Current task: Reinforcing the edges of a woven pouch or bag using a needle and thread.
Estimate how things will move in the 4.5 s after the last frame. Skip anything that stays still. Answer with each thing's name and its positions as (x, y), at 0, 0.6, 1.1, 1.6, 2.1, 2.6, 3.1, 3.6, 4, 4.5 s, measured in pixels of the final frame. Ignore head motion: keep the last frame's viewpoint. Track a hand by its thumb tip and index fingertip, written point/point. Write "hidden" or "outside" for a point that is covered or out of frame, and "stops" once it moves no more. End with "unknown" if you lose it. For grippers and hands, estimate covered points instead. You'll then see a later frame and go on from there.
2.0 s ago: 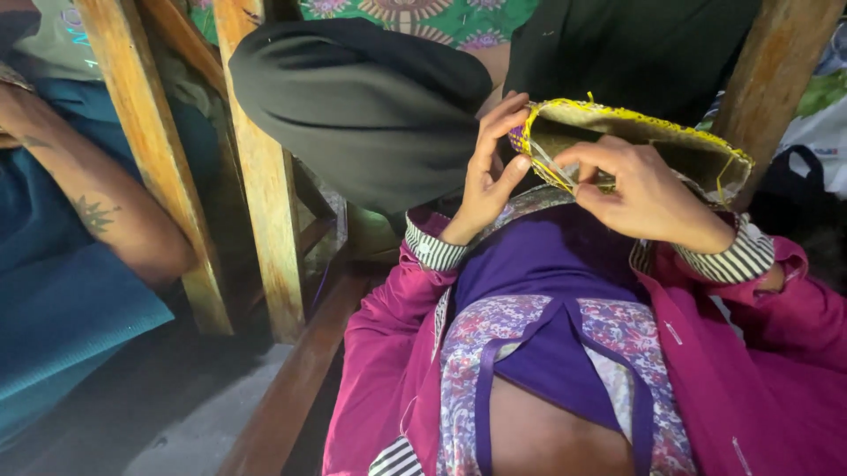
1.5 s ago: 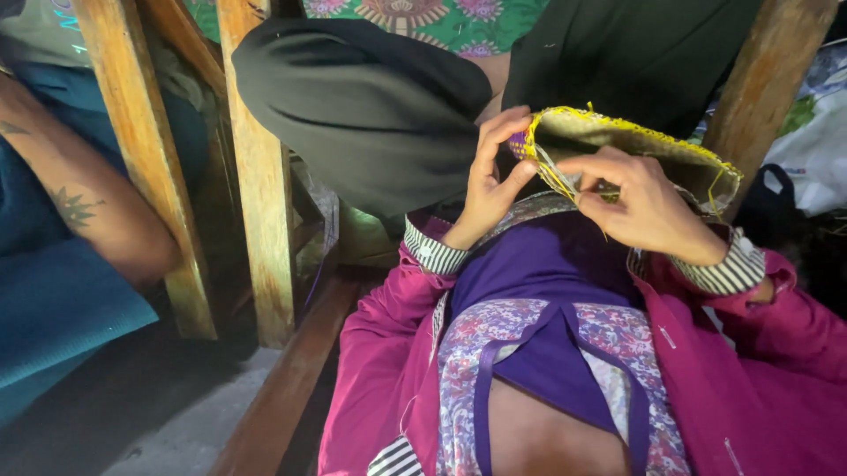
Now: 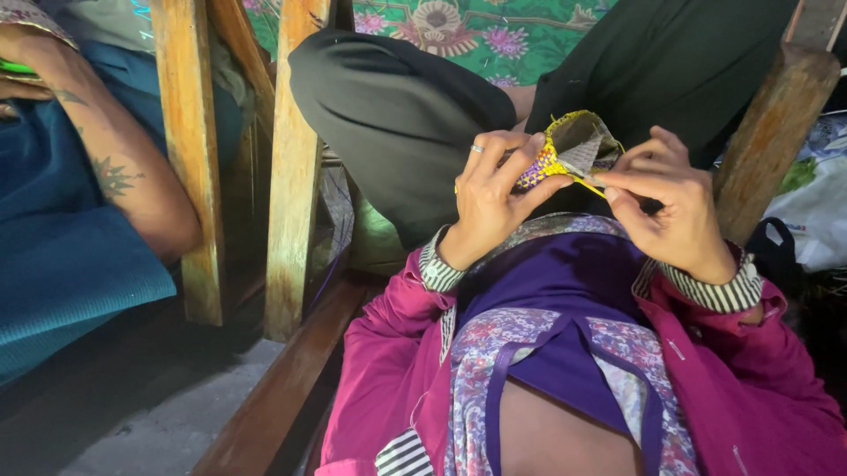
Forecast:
flat metal needle: (582, 178) (580, 186) (584, 189) (559, 209) (561, 220) (560, 191) (564, 192) (555, 202) (556, 206) (586, 191)
yellow thread strip: (590, 188) (587, 206) (587, 208) (565, 222) (555, 220) (559, 202) (566, 206) (544, 202) (543, 203) (541, 221)
left hand: (568, 178)/(544, 138) (567, 193)/(548, 148) (550, 191)/(547, 146) (537, 174)/(556, 152) (532, 178)/(549, 166) (539, 163)/(544, 154) (542, 164)/(545, 158) (529, 179)/(534, 170) (529, 181)/(537, 175) (533, 204)/(542, 188)
right hand: (613, 199)/(596, 185) (611, 208)/(587, 191) (608, 207)/(587, 196) (569, 234)/(559, 225) (566, 232)/(553, 201) (569, 210)/(555, 180) (581, 212)/(553, 175) (566, 211)/(548, 191) (563, 215)/(548, 198) (594, 215)/(609, 175)

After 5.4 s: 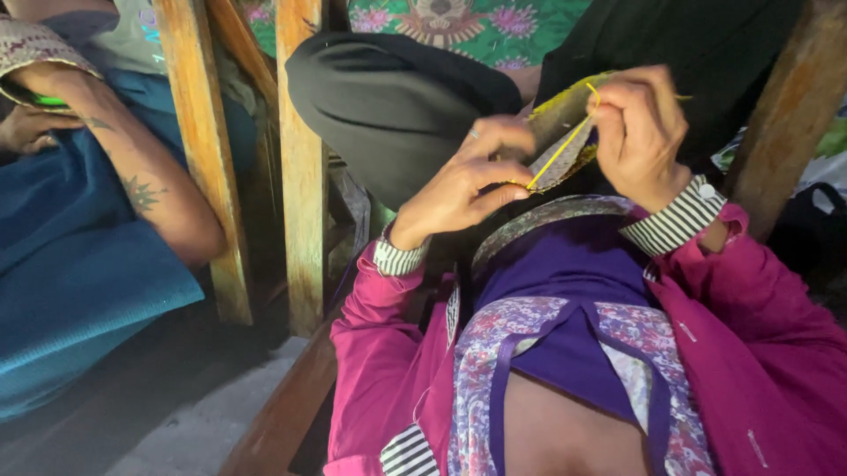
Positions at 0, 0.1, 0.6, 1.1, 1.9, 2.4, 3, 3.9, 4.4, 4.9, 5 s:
striped woven pouch: (559, 138) (552, 128) (557, 127) (556, 130) (554, 129) (544, 148) (539, 154) (540, 156) (543, 129) stops
flat metal needle: hidden hidden hidden hidden hidden (510, 156) (505, 155) (511, 167) (508, 158) (507, 193) (506, 200)
yellow thread strip: (561, 151) (560, 141) (528, 127) (514, 117) (528, 116) (513, 102) (507, 106) (512, 116) (492, 101) (477, 107) (470, 111)
left hand: (528, 201)/(530, 185) (517, 197)/(524, 167) (510, 178)/(507, 160) (500, 181)/(522, 157) (512, 173)/(504, 166) (509, 171)/(506, 165) (505, 169)/(496, 160) (501, 165)/(500, 159) (493, 144)/(491, 126) (484, 124)/(480, 118) (476, 125)/(478, 116)
right hand: (598, 98)/(599, 96) (588, 112)/(581, 105) (529, 133)/(519, 130) (514, 124)/(511, 118) (522, 129)/(517, 125) (517, 130)/(510, 130) (512, 130)/(503, 129) (512, 128)/(506, 134) (516, 156)/(512, 147) (492, 197)/(504, 204) (495, 209)/(496, 211)

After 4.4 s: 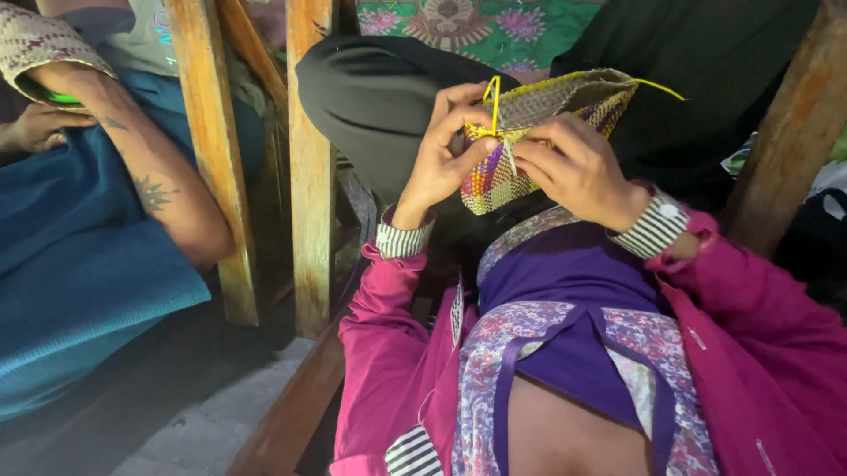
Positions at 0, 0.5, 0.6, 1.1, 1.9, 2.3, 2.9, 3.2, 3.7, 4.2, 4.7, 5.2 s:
striped woven pouch: (545, 130) (544, 132) (542, 134) (545, 133) (548, 136) (547, 139) (546, 140) (543, 139) (588, 85) (543, 49) (517, 81) (505, 99)
flat metal needle: (511, 159) (509, 193) (509, 200) (508, 235) (513, 245) (497, 263) (518, 252) (537, 220) (568, 169) (597, 121) (562, 134) (577, 113)
yellow thread strip: (495, 103) (480, 109) (473, 113) (485, 138) (495, 149) (498, 180) (510, 187) (514, 189) (589, 185) (577, 133) (556, 124) (561, 137)
left hand: (496, 145)/(494, 128) (487, 126)/(483, 120) (479, 126)/(481, 118) (477, 141)/(494, 140) (492, 157)/(494, 152) (492, 152)/(491, 146) (495, 158)/(495, 148) (497, 162)/(499, 152) (553, 195)/(528, 178) (541, 141)/(518, 133) (502, 139)/(491, 129) (512, 157)/(503, 139)
right hand: (519, 157)/(515, 148) (495, 197)/(507, 204) (497, 209)/(499, 211) (498, 178)/(497, 181) (509, 203)/(501, 201) (508, 231)/(495, 223) (514, 225)/(507, 228) (534, 216)/(525, 222) (602, 178)/(597, 164) (616, 143)/(608, 145) (584, 123)/(580, 126) (581, 133)/(580, 133)

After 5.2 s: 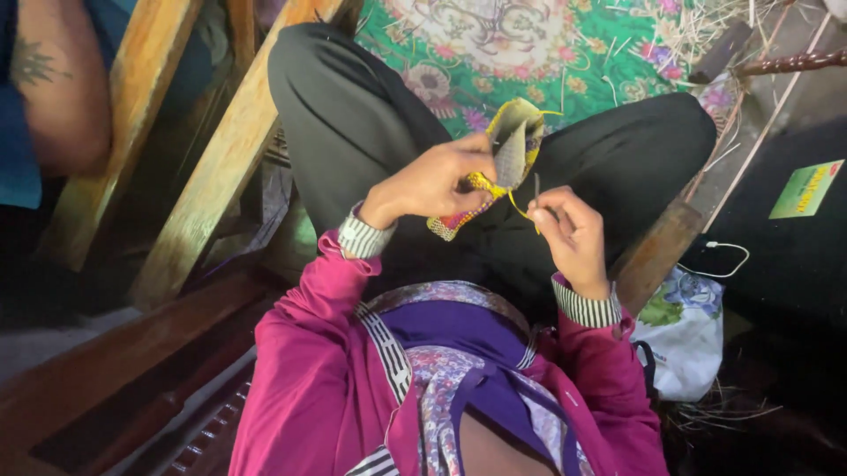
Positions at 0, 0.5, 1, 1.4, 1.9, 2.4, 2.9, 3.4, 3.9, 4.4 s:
striped woven pouch: (503, 156) (487, 126) (486, 141) (500, 132) (497, 136) (519, 147) (539, 158) (545, 160) (549, 153) (545, 143)
flat metal needle: (537, 196) (503, 199) (491, 209) (508, 168) (503, 172) (595, 191) (581, 211) (570, 226) (553, 224) (543, 236)
yellow thread strip: (519, 208) (487, 217) (481, 203) (500, 189) (506, 201) (537, 227) (572, 232) (567, 227) (567, 215) (552, 219)
left hand: (486, 204)/(486, 186) (452, 204)/(454, 196) (454, 148)/(476, 123) (473, 150)/(480, 112) (493, 169)/(486, 118) (521, 216)/(510, 161) (526, 236)/(532, 227) (531, 238)/(532, 224) (537, 221)/(536, 207) (536, 216)/(528, 210)
right hand: (534, 211)/(532, 211) (502, 214)/(495, 200) (493, 179)/(484, 166) (509, 168)/(498, 148) (507, 185)/(504, 176) (591, 213)/(577, 206) (593, 234)/(585, 229) (584, 229)/(562, 233) (581, 220)/(553, 221) (561, 239)/(548, 237)

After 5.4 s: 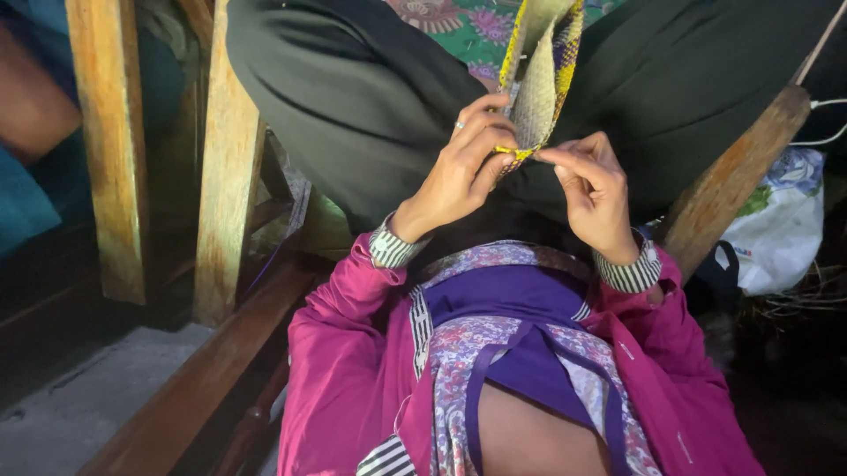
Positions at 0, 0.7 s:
striped woven pouch: (539, 79) (507, 99)
yellow thread strip: (540, 153) (532, 213)
left hand: (516, 154)/(517, 146) (481, 196)/(488, 179)
right hand: (561, 161)/(540, 152) (616, 211)/(616, 206)

